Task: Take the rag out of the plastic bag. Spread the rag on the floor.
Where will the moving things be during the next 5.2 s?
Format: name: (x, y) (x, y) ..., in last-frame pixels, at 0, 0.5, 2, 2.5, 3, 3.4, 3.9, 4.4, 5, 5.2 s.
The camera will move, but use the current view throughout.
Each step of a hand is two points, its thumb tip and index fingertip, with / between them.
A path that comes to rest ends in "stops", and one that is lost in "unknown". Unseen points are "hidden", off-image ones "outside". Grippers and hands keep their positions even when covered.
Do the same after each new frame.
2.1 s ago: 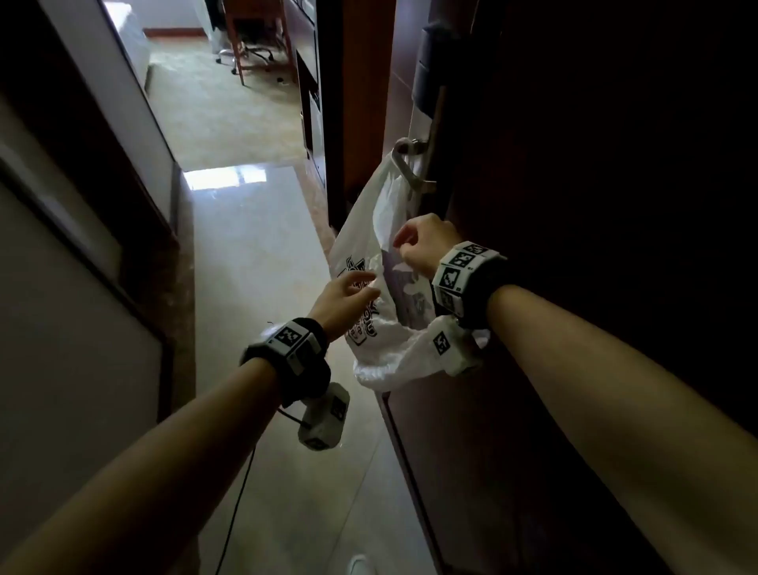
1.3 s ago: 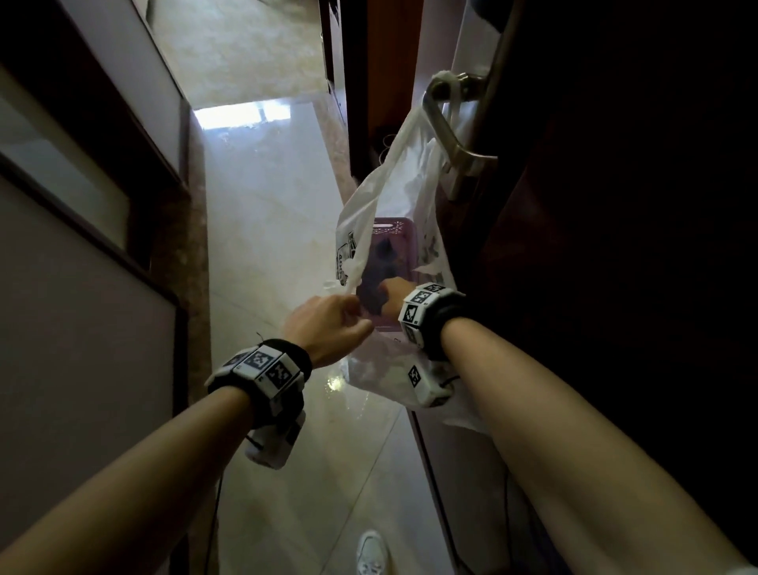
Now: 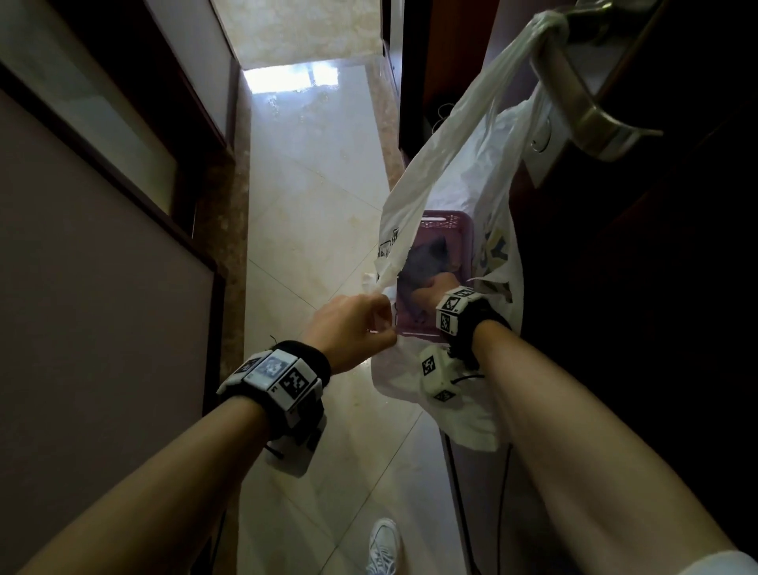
blue-gray rag: (424, 268) (427, 299) outside outside outside outside outside outside outside outside
white plastic bag: (448, 261) (459, 283) (466, 259) (466, 259) (466, 259) (466, 259) hidden hidden hidden hidden
left hand: (399, 330)/(388, 331) (408, 326)/(412, 319) outside outside outside outside outside outside outside outside/(252, 572)
right hand: (412, 302)/(421, 302) (418, 285)/(429, 289) outside outside outside outside outside outside outside/(296, 573) outside/(288, 561)

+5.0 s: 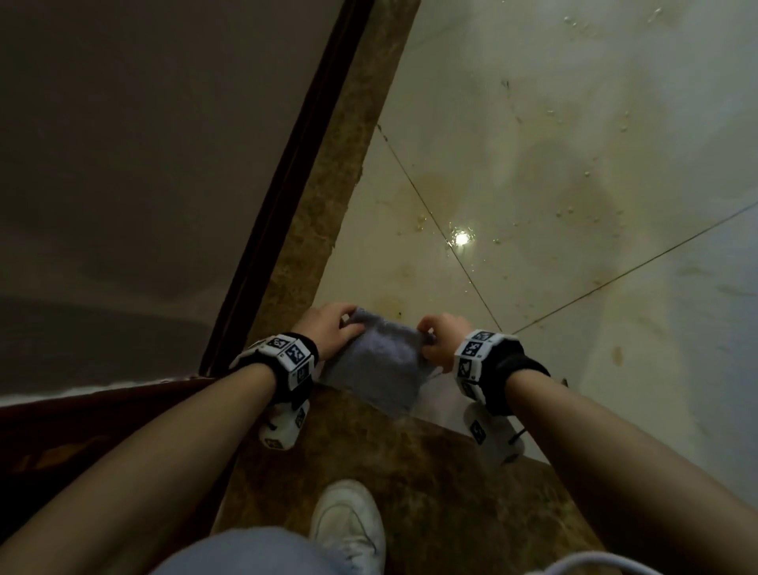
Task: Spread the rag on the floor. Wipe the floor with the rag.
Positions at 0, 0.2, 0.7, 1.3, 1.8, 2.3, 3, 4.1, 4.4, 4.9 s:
blue-gray rag: (381, 360) (376, 354) (384, 348) (398, 310) (396, 309) (402, 292) (401, 292) (442, 288) (457, 274) (456, 278)
left hand: (365, 323)/(364, 313) (352, 323)/(346, 298) (373, 372)/(376, 322) (387, 331)/(393, 281) (388, 328)/(385, 272) (392, 284)/(392, 259) (390, 260)/(368, 252) (463, 242)/(471, 247) (446, 266)/(449, 229) (429, 266)/(420, 265)
right hand: (424, 346)/(421, 339) (415, 333)/(413, 314) (383, 383)/(388, 335) (404, 323)/(399, 292) (391, 340)/(406, 285) (418, 304)/(421, 275) (413, 281)/(417, 267) (446, 258)/(458, 242) (485, 251)/(470, 238) (514, 268)/(503, 266)

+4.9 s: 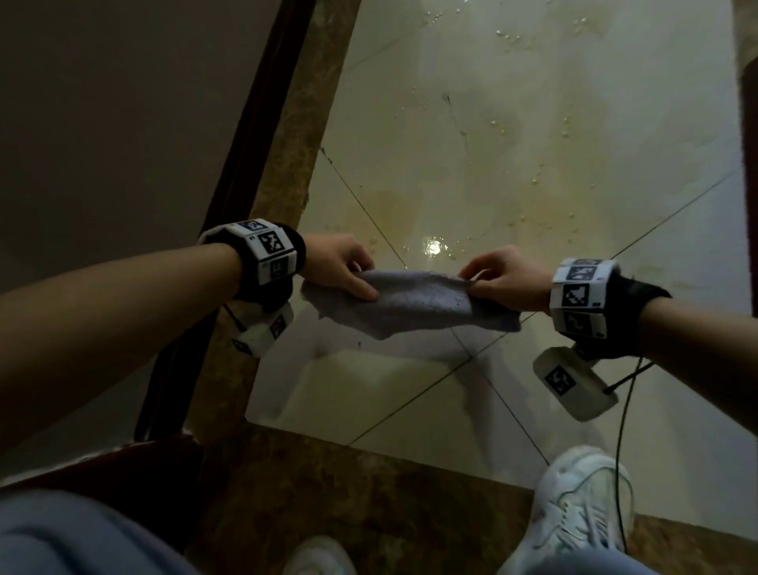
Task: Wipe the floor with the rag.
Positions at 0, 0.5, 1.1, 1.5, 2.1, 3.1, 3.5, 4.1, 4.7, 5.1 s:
blue-gray rag: (410, 302) (392, 326) (391, 322) (397, 303) (408, 256) (405, 207) (443, 236) (473, 325) (487, 348) (488, 344)
left hand: (379, 293)/(371, 292) (351, 276)/(352, 256) (362, 249)/(357, 248) (359, 235)/(355, 237) (344, 283)/(317, 220) (345, 297)/(320, 208) (345, 299)/(321, 207) (411, 341)/(456, 258) (441, 336)/(490, 281) (446, 332)/(491, 275)
right hand: (467, 286)/(457, 284) (454, 292)/(448, 274) (372, 345)/(358, 309) (373, 316)/(349, 284) (383, 284)/(367, 250) (372, 209)/(358, 180) (410, 235)/(408, 200) (440, 351)/(432, 318) (533, 409)/(509, 366) (512, 396)/(514, 368)

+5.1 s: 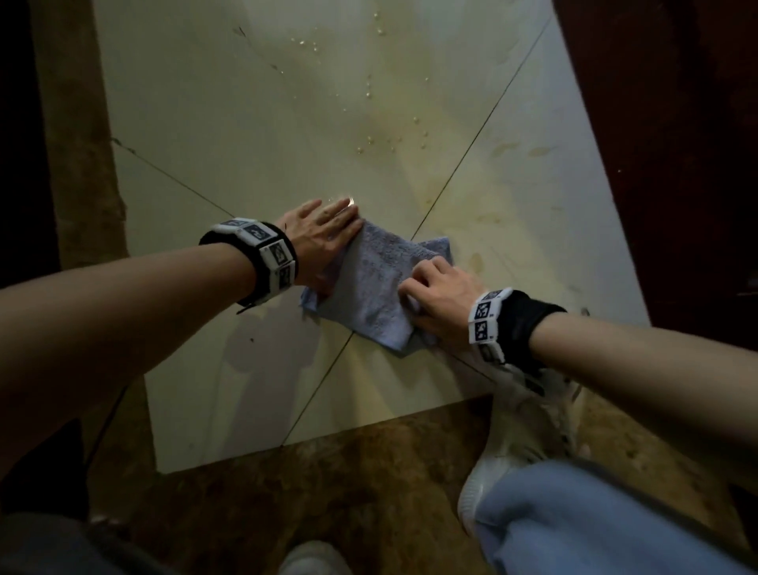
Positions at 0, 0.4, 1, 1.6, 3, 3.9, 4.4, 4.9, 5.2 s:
blue-gray rag: (379, 285) (395, 279) (436, 283) (439, 234) (451, 203) (489, 348) (553, 333) (539, 267) (510, 188)
left hand: (335, 290)/(356, 214) (343, 297)/(349, 211) (387, 271)/(370, 208) (332, 185)/(304, 150) (338, 200)/(305, 142) (451, 264)/(433, 181) (443, 262)/(431, 183) (457, 199)/(429, 182) (442, 155)/(417, 163)
right hand: (418, 325)/(411, 297) (458, 311)/(440, 258) (421, 317)/(423, 252) (389, 253)/(414, 203) (407, 232)/(425, 179) (457, 390)/(461, 327) (516, 360)/(535, 293) (483, 276)/(543, 220) (449, 210)/(498, 144)

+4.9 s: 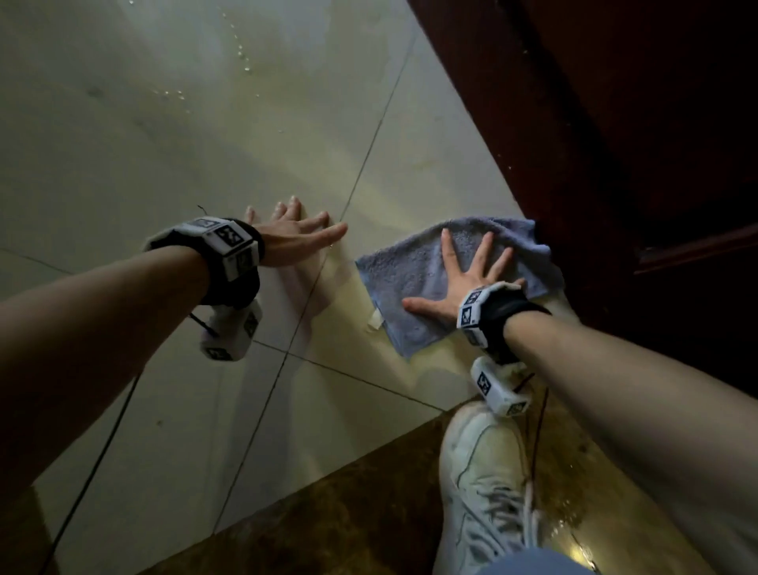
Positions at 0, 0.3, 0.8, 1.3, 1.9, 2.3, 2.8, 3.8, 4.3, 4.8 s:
blue-gray rag: (454, 279) (409, 206) (341, 123) (330, 94) (272, 60) (209, 136) (215, 157) (138, 142) (86, 68) (68, 42)
left hand: (347, 231)/(328, 213) (320, 190)/(311, 196) (300, 153)/(290, 158) (247, 140)/(235, 133) (128, 102)/(121, 92) (129, 163)/(121, 139) (137, 207)/(148, 192) (126, 188)/(98, 128) (71, 110)/(49, 48) outside
right hand: (399, 300)/(449, 230) (351, 239)/(390, 163) (281, 161)/(310, 90) (268, 132)/(302, 63) (216, 99)/(250, 33) (153, 171)/(180, 111) (198, 221)/(181, 173) (155, 177)/(137, 139) (103, 102)/(91, 67) (77, 69)/(88, 51)

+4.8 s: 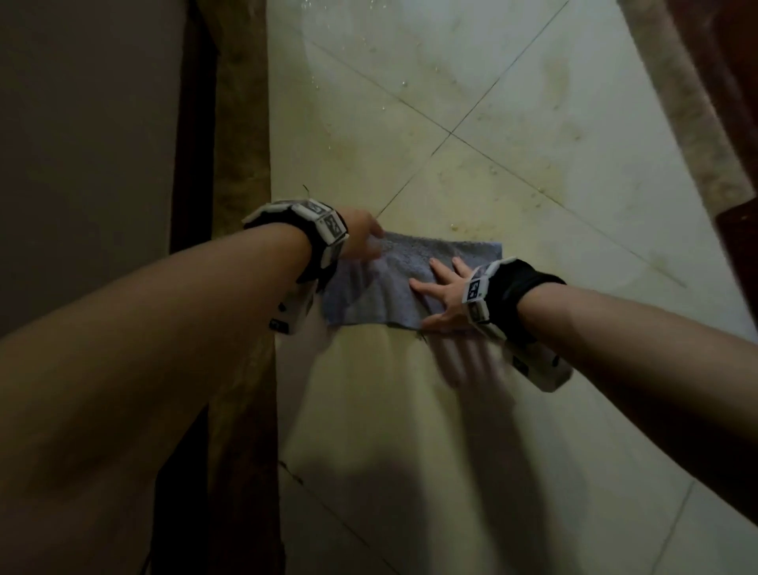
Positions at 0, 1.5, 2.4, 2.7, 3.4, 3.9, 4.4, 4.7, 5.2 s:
blue-gray rag: (409, 282) (520, 349) (610, 382) (635, 330) (616, 259) (573, 254) (517, 211) (459, 222) (484, 296)
left hand: (381, 250)/(378, 232) (437, 296)/(399, 220) (430, 297)/(395, 216) (432, 296)/(398, 212) (432, 297)/(399, 212) (398, 276)/(351, 206) (392, 274)/(349, 204) (390, 273)/(348, 202) (379, 272)/(346, 199)
right hand: (418, 322)/(413, 282) (498, 370)/(503, 313) (573, 409)/(605, 353) (588, 350)/(624, 301) (573, 280)/(600, 235) (517, 267)/(571, 214) (464, 234)/(498, 179) (429, 268)/(433, 201) (471, 342)/(463, 268)

